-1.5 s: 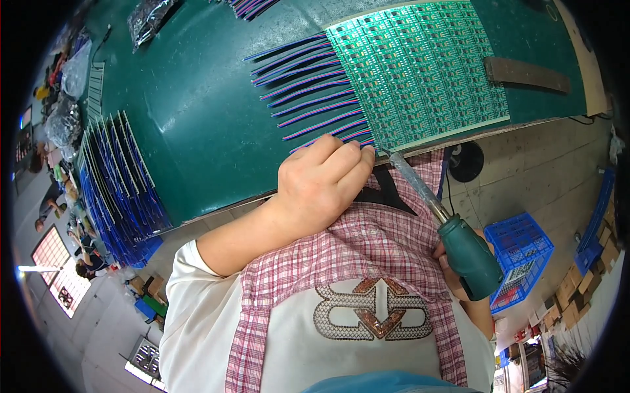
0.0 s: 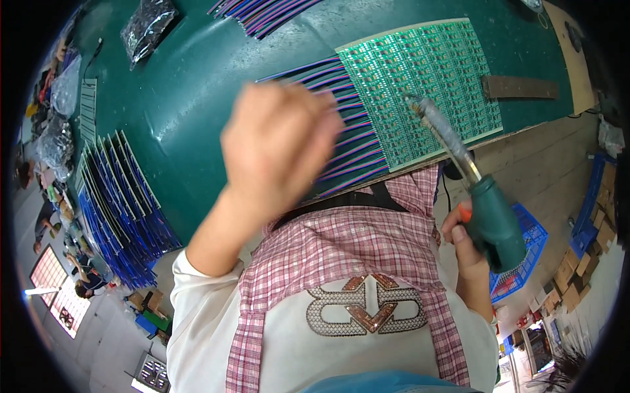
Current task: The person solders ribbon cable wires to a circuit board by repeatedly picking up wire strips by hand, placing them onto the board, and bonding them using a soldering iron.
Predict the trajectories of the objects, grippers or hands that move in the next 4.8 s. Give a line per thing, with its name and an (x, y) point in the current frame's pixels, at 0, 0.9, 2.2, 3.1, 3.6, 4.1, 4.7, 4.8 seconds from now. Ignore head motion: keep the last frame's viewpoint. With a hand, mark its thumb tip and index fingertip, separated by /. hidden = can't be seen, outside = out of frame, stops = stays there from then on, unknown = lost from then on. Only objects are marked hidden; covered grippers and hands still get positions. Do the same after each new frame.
green soldering gun: (484, 201) (496, 86) (503, 100) (482, 114) (475, 111) (484, 96) (476, 117) (473, 126)
multicolored ribbon wire strip: hidden hidden hidden (319, 57) (358, 87) (399, 124) (342, 48) (351, 57)
left hand: (329, 120)/(329, 102) (370, 4)/(367, 2) (328, 73)/(328, 63) (321, 63)/(319, 49) (365, 110)/(379, 93) (388, 132)/(382, 107) (340, 57)/(346, 46) (341, 64)/(349, 50)
right hand: (449, 229)/(459, 201) (471, 156)/(463, 143) (478, 149)/(460, 110) (464, 163)/(450, 129) (436, 153)/(438, 112) (435, 146)/(451, 103) (440, 161)/(442, 123) (440, 169)/(439, 134)

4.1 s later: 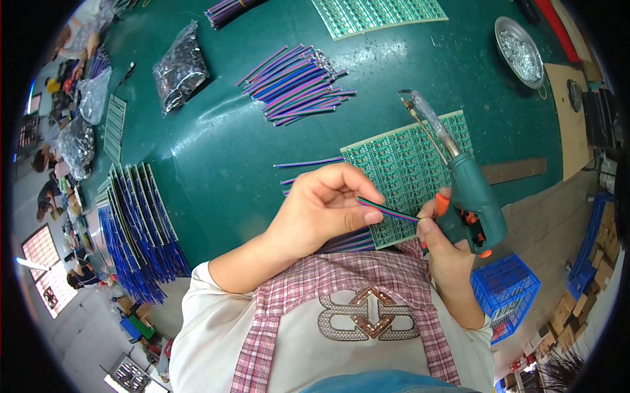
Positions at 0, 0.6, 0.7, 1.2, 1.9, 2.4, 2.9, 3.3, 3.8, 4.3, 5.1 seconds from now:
green soldering gun: (468, 182) (457, 201) (454, 207) (450, 244) (453, 243) (446, 245) stops
multicolored ribbon wire strip: (388, 210) (348, 146) (356, 148) hidden hidden hidden hidden hidden hidden hidden hidden
left hand: (376, 221)/(373, 201) (346, 154)/(351, 144) (347, 152)/(355, 142) (350, 173)/(360, 153) (350, 175)/(361, 153) (350, 174)/(361, 154) (352, 172)/(360, 157) (348, 176)/(360, 151) (349, 176)/(360, 153) (348, 174)/(359, 152) (354, 166)/(359, 158)
right hand: (418, 225)/(438, 188) (420, 238)/(428, 205) (420, 244)/(424, 214) (410, 270)/(424, 246) (412, 266)/(417, 254) (410, 264)/(423, 244) (410, 265)/(417, 259) stops

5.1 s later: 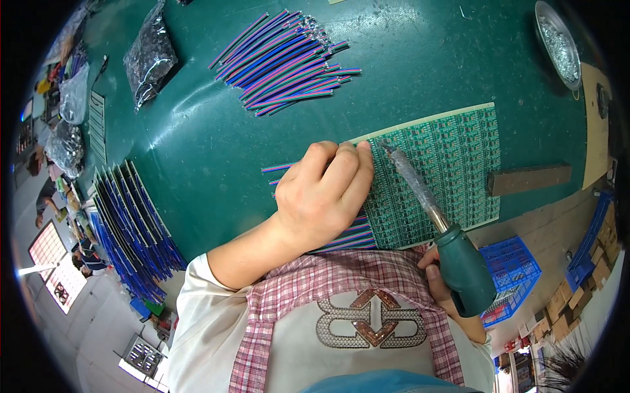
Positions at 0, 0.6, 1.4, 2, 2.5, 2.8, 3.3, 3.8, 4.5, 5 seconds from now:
green soldering gun: (456, 249) (455, 245) (471, 237) (466, 241) (457, 245) (453, 246) (453, 244) (455, 243) (452, 241) (449, 241)
left hand: (358, 158)/(363, 150) (359, 158)/(364, 150) (318, 126)/(321, 107) (330, 150)/(337, 144) (346, 165)/(360, 147) (353, 165)/(362, 151) (353, 163)/(362, 151) (353, 163)/(362, 151) (338, 167)/(355, 140) (350, 165)/(360, 149)
right hand: (418, 265)/(422, 259) (418, 260)/(422, 256) (429, 259)/(432, 255) (424, 261)/(427, 257) (416, 266)/(430, 242) (413, 266)/(423, 250) (416, 261)/(424, 254) (418, 261)/(431, 237) (413, 263)/(423, 242) (419, 257)/(425, 253)

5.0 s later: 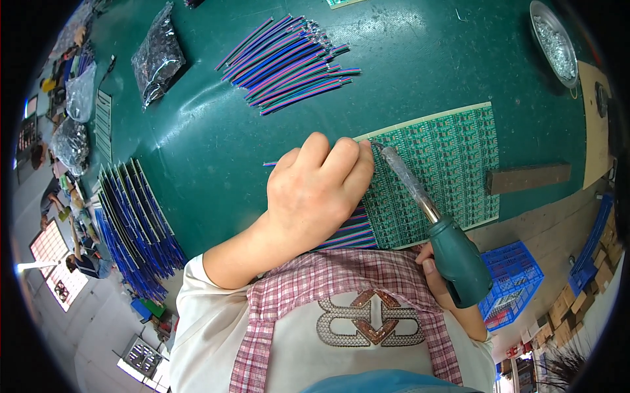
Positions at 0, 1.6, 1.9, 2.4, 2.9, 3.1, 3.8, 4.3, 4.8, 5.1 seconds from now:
green soldering gun: (450, 242) (491, 226) (471, 223) (465, 237) (458, 252) (456, 252) (455, 254) (453, 255) stops
multicolored ribbon wire strip: hidden (290, 140) (375, 178) (362, 161) hidden hidden hidden hidden hidden hidden
left hand: (351, 164)/(360, 148) (310, 148)/(319, 127) (366, 182)/(367, 182) (351, 168)/(357, 157) (353, 171)/(366, 152) stops
right hand: (419, 257)/(426, 254) (449, 249)/(453, 236) (426, 252)/(430, 244) (423, 264)/(428, 255) (417, 270)/(427, 259) (419, 273)/(427, 264) (418, 275)/(429, 257) (419, 268)/(431, 262) stops

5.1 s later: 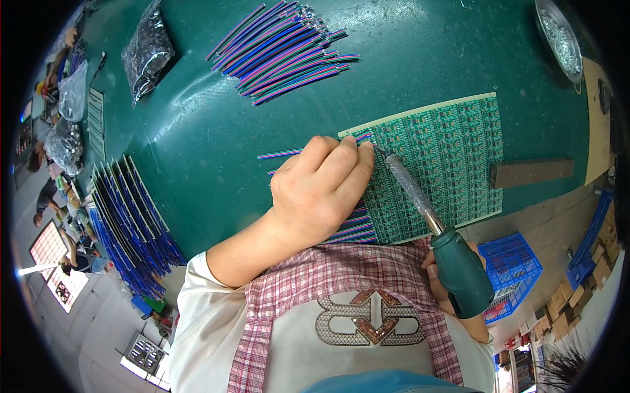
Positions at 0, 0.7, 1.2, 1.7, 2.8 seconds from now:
green soldering gun: (451, 251) (457, 249) (469, 239) (493, 189) (474, 212)
left hand: (353, 166)/(368, 144) (354, 168)/(368, 145) (357, 165)/(372, 142) (373, 140)/(366, 134) (293, 60)/(292, 56)
right hand: (420, 266)/(429, 258) (421, 263)/(428, 258) (430, 257)/(432, 254) (432, 186)/(431, 171) (440, 239)/(443, 227)

